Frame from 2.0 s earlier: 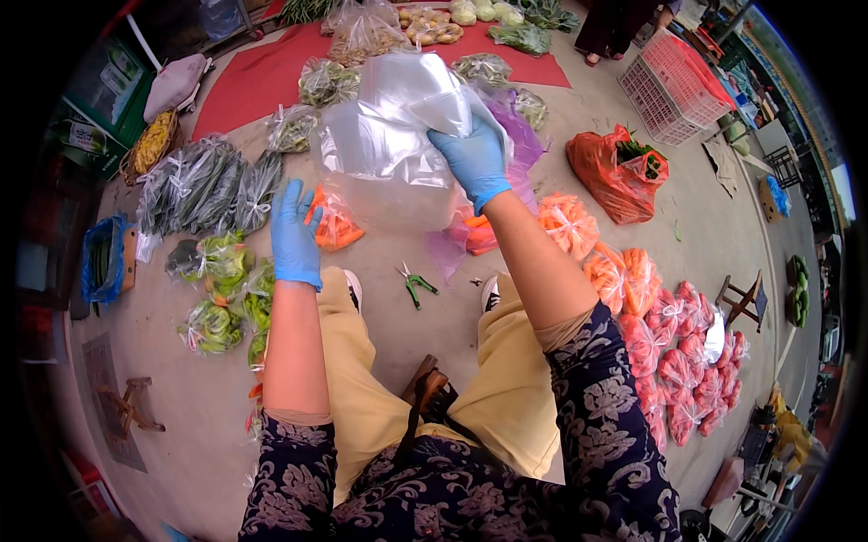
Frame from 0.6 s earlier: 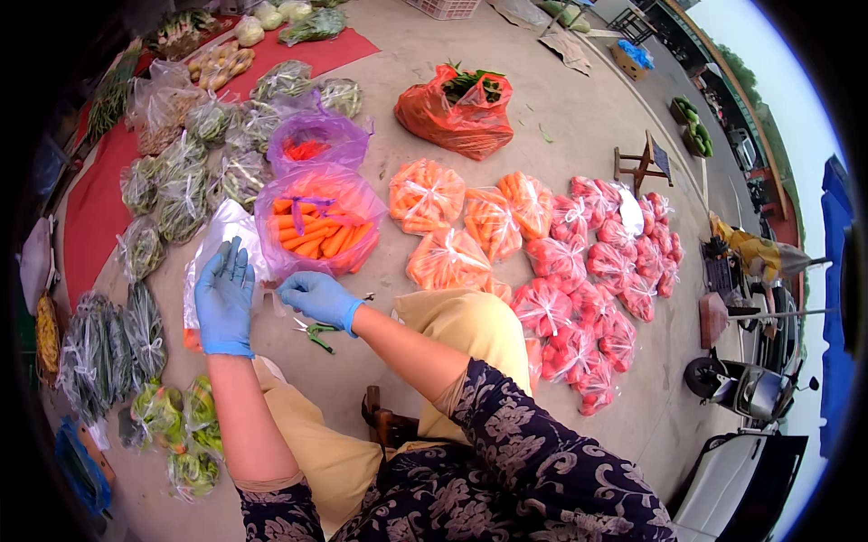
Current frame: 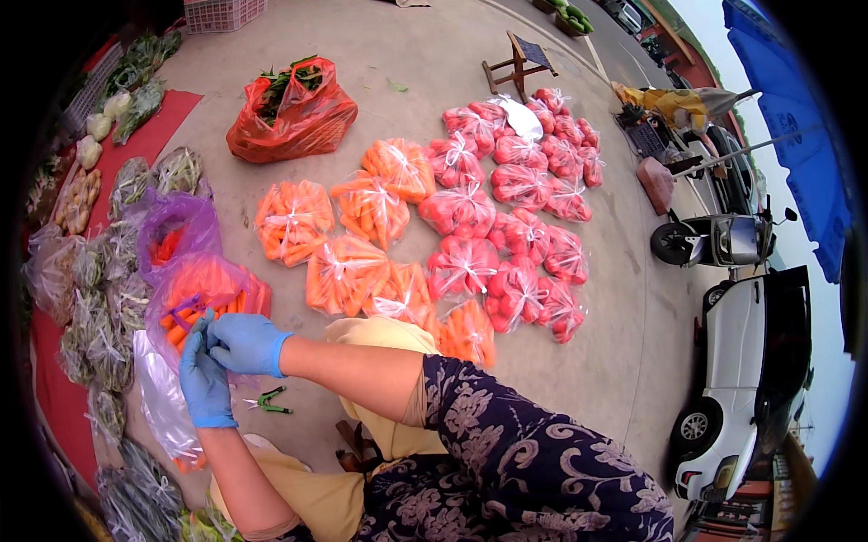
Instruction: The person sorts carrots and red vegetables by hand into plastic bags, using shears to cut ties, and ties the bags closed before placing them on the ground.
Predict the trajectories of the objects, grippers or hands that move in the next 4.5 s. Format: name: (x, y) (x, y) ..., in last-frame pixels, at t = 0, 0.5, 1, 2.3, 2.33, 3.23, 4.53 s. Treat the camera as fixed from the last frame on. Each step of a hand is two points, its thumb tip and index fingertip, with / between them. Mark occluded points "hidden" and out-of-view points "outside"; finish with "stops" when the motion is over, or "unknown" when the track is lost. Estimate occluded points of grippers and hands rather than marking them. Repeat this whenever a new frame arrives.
left hand: (195, 336)/(205, 318) (220, 393)/(229, 376) (209, 379)/(222, 366) unknown
right hand: (218, 352)/(219, 346) (230, 409)/(227, 391) (250, 410)/(255, 398) outside outside (676, 491)/(646, 497) (690, 453)/(682, 459)

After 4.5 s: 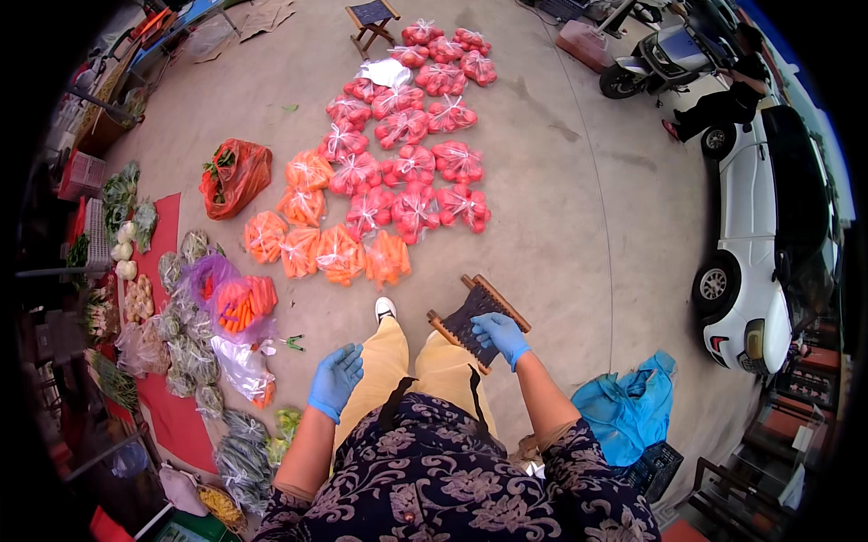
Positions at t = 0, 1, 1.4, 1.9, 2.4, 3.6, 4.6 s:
left hand: (341, 351)/(351, 346) (398, 257)/(413, 261) (457, 240)/(469, 241) (482, 254)/(489, 253) (402, 264)/(409, 255) (488, 336)/(484, 329) (423, 418)/(418, 414)
right hand: (478, 320)/(474, 325) (449, 285)/(443, 293) (523, 272)/(515, 277) (527, 225)/(522, 235) (536, 191)/(528, 199) (531, 146)/(527, 154) (484, 238)/(480, 246)

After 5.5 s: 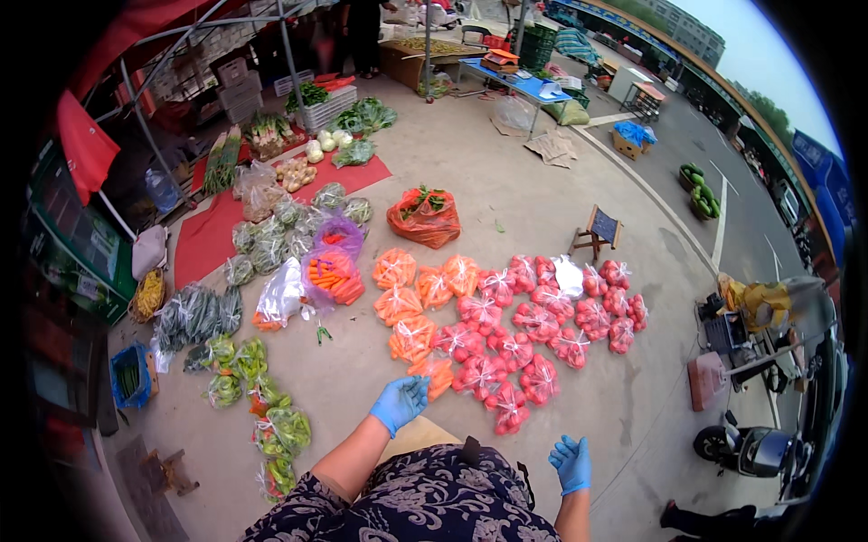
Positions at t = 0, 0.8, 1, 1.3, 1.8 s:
left hand: (411, 382)/(418, 379) (467, 386)/(496, 408) (454, 402)/(483, 423) (455, 417)/(486, 433) (423, 399)/(458, 414)
right hand: (585, 437)/(563, 439) (572, 525)/(557, 491) unknown

